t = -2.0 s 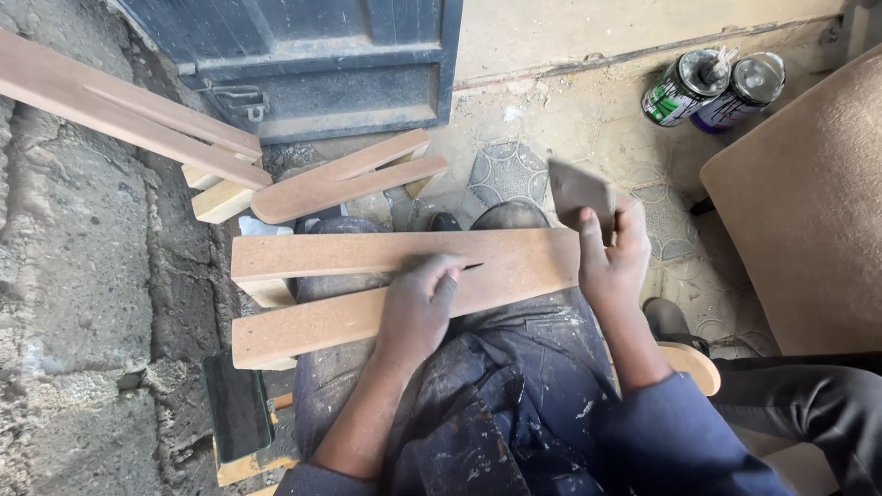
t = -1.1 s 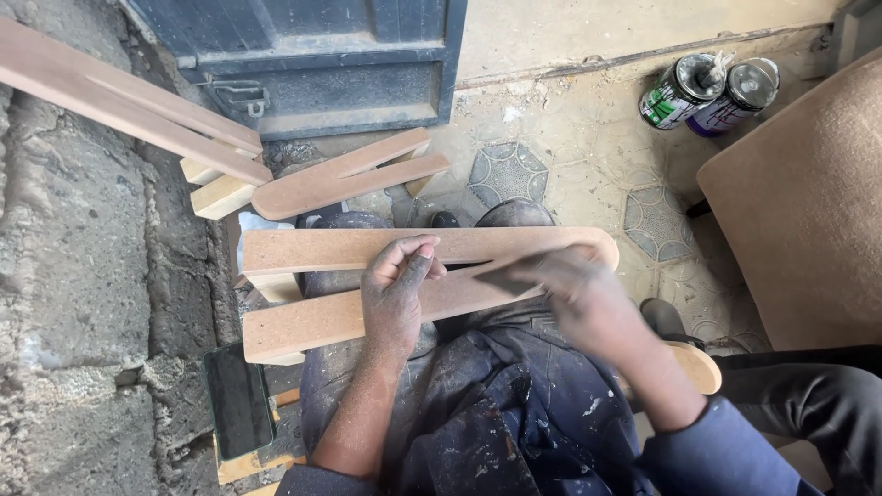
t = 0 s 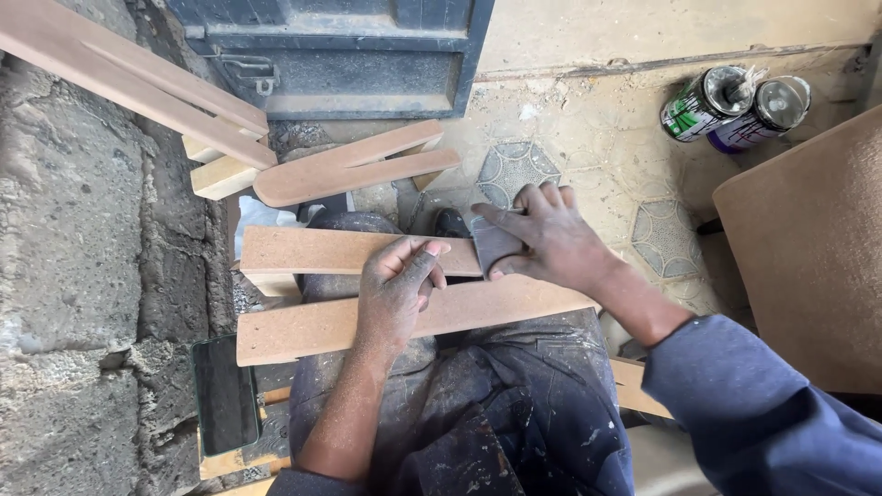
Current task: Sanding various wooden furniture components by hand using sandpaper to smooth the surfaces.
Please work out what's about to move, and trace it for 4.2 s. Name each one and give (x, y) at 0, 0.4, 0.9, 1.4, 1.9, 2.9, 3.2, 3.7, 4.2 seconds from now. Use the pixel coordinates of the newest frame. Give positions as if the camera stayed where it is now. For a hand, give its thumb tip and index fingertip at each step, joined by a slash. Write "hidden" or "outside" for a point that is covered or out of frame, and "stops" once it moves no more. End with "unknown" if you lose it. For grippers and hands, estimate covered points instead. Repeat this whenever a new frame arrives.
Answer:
dark sandpaper piece: (496, 244) (497, 246) (515, 244) (488, 243) (472, 243) (557, 255) (552, 255) (518, 259) (481, 277)
left hand: (432, 246)/(446, 248) (422, 245)/(439, 246) (414, 244)/(429, 244) (411, 241)/(426, 241) (413, 241)/(427, 241) (469, 315)/(452, 284) (466, 309)/(452, 286) (444, 312)/(429, 286) (456, 297)/(457, 288)
right hand: (490, 283)/(480, 209) (488, 287)/(483, 213) (504, 283)/(499, 207) (479, 283)/(473, 207) (459, 285)/(460, 207) (550, 257)/(562, 232) (548, 254)/(559, 231) (518, 264)/(526, 235) (476, 279)/(474, 239)

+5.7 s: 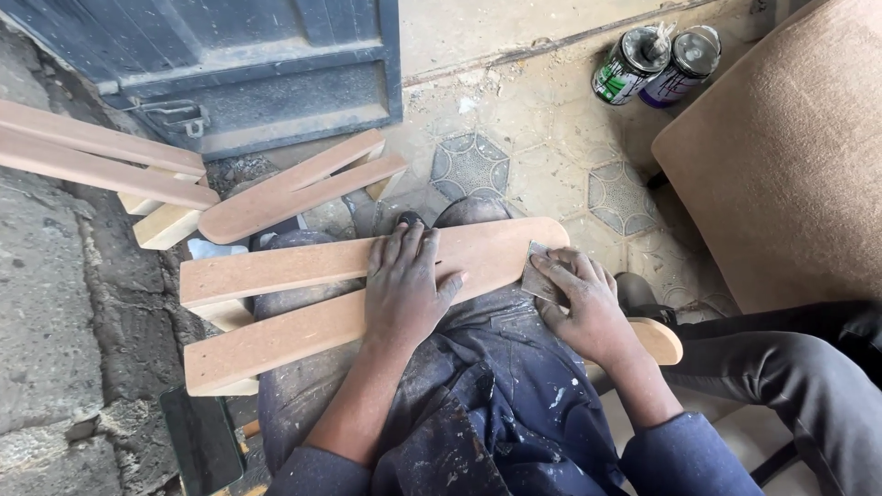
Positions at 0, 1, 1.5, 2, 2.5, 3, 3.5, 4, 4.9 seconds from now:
dark sandpaper piece: (543, 276) (528, 279) (518, 284) (527, 238) (536, 235) (396, 233) (548, 242) (400, 284) hidden
left hand: (460, 278)/(432, 234) (453, 266)/(433, 236) (434, 258)/(433, 236) (422, 235)/(422, 224) (379, 229)/(396, 215) (385, 249)/(376, 211) (382, 239)/(388, 219) (375, 237)/(386, 228) (349, 241)/(346, 252)
right hand: (537, 309)/(532, 264) (499, 293)/(509, 284) (497, 299)/(513, 282) (504, 243)/(537, 227) (509, 216)/(531, 192) (380, 223)/(386, 196) (553, 198)/(555, 206) (387, 294)/(402, 242) (352, 232)/(368, 206)

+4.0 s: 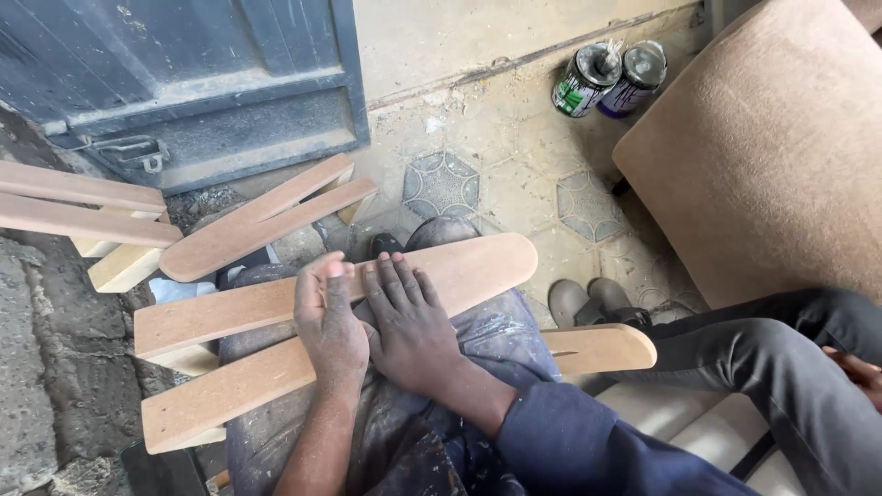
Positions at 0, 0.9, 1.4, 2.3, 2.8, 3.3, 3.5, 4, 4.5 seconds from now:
V-shaped wooden furniture leg: (361, 310) (362, 313) (360, 325) (361, 334) (369, 333) (364, 335) (361, 337) (369, 330) (372, 332)
dark sandpaper piece: (369, 311) hidden hidden hidden (554, 251) hidden hidden hidden hidden
left hand: (337, 267)/(350, 256) (314, 271)/(312, 282) (330, 300)/(328, 281) (352, 313)/(348, 304) (398, 312)/(343, 322) (395, 314)/(341, 321) (396, 317)/(344, 321) (403, 319)/(354, 324) (395, 321)/(347, 323)
right hand: (356, 323)/(370, 267) (317, 261)/(333, 233) (427, 229)/(431, 222) (369, 286)/(364, 286) (516, 218)/(512, 242) (376, 286)/(372, 287) (485, 247)/(488, 258) (520, 236)/(514, 263) (360, 286)/(371, 279)

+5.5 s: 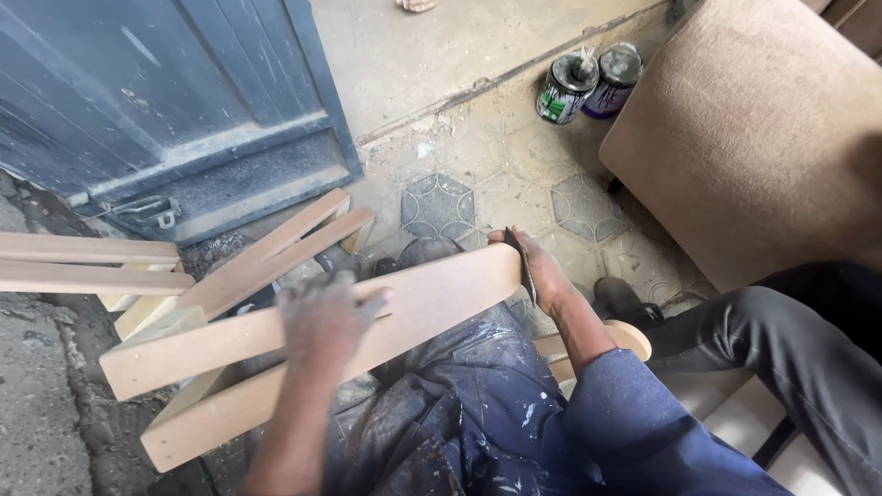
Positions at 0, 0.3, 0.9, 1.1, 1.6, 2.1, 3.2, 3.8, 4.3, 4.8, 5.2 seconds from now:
V-shaped wooden furniture leg: (345, 331) (360, 327) (352, 307) (355, 307) (359, 305) (357, 307) (352, 318) (352, 314) (359, 308) stops
dark sandpaper piece: (521, 265) (523, 265) (537, 268) (513, 231) (540, 276) (533, 297) (496, 260) (417, 299) (424, 308) (430, 315) (409, 316)
left hand: (385, 289)/(350, 301) (413, 279)/(368, 270) (509, 294)/(465, 242) (510, 297)/(467, 245) (510, 294)/(461, 237) (511, 290)/(462, 241) (380, 285)/(379, 277) (378, 337)/(354, 310) (391, 333)/(363, 308) (369, 347)/(340, 309) (380, 335)/(375, 300)
right hand: (520, 228)/(495, 236) (523, 228)/(499, 232) (557, 223)/(503, 223) (531, 196)/(482, 197) (547, 240)/(530, 258) (544, 254)/(519, 266) (485, 277)/(491, 241) (426, 317)/(415, 288) (423, 352)/(413, 290) (445, 342)/(407, 321) (417, 333)/(379, 313)

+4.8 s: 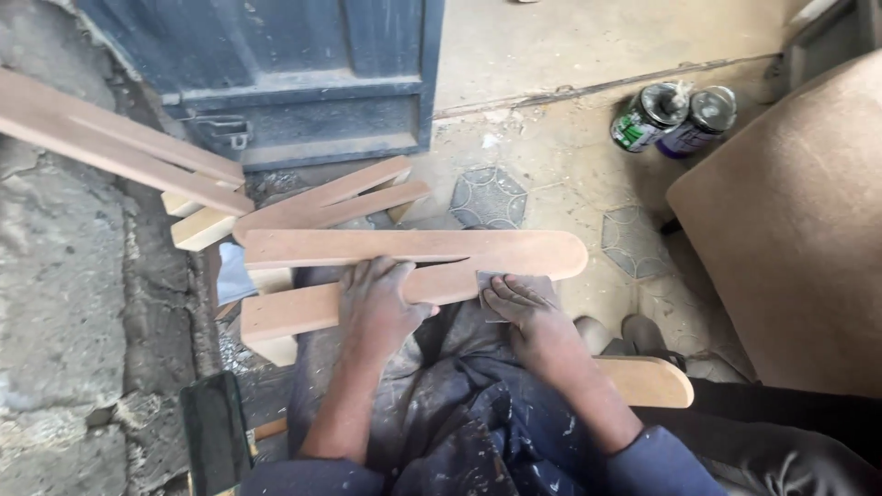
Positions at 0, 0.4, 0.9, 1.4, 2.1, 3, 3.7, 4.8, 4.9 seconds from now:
V-shaped wooden furniture leg: (425, 273) (430, 271) (428, 271) (433, 270) (442, 276) (439, 275) (450, 269) (435, 271) (433, 268)
dark sandpaper piece: (507, 296) (486, 292) (541, 281) (548, 260) (570, 255) (482, 295) (429, 288) (417, 282) (491, 265)
left hand: (432, 310)/(411, 267) (445, 303)/(446, 268) (441, 302)/(437, 268) (354, 270)/(352, 260) (360, 272)/(354, 272) (271, 293)/(275, 286) (297, 305)/(290, 282) (267, 297)/(277, 287) (302, 301)/(281, 283)
right hand: (516, 325)/(483, 296) (490, 310)/(457, 281) (531, 298)/(535, 267) (533, 269)/(531, 262) (562, 258)/(569, 246) (471, 330)/(470, 273) (403, 314)/(404, 262) (398, 314)/(397, 271) (482, 287)/(482, 239)

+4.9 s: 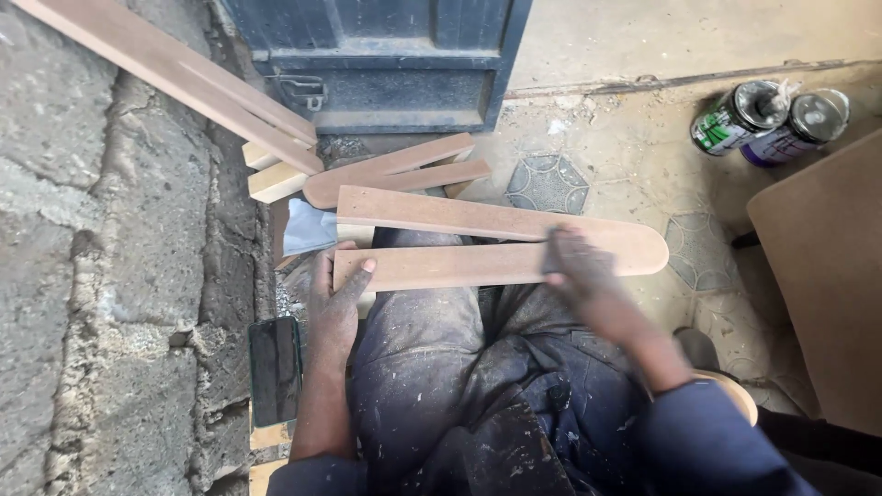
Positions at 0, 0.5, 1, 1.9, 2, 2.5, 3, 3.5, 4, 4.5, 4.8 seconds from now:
dark sandpaper piece: (558, 256) (486, 266) (518, 242) (641, 255) (646, 254) (528, 258) (595, 234) hidden hidden hidden hidden
left hand: (373, 263)/(353, 244) (304, 259)/(349, 235) (345, 249)/(334, 237) (457, 274)/(439, 250) (466, 274)/(445, 254) (412, 230)/(411, 213) (326, 165)/(353, 175) (360, 165)/(347, 172) (400, 200)/(381, 191) (445, 234)/(398, 204) (449, 232)/(409, 205)
right hand: (546, 277)/(552, 230) (469, 306)/(460, 257) (503, 274)/(520, 215) (624, 270)/(637, 232) (631, 268)/(648, 231) (513, 275)/(523, 227) (581, 251)/(594, 216) (362, 219)/(362, 187) (599, 217)/(598, 222) (573, 230)/(586, 216) (609, 250)/(621, 231)

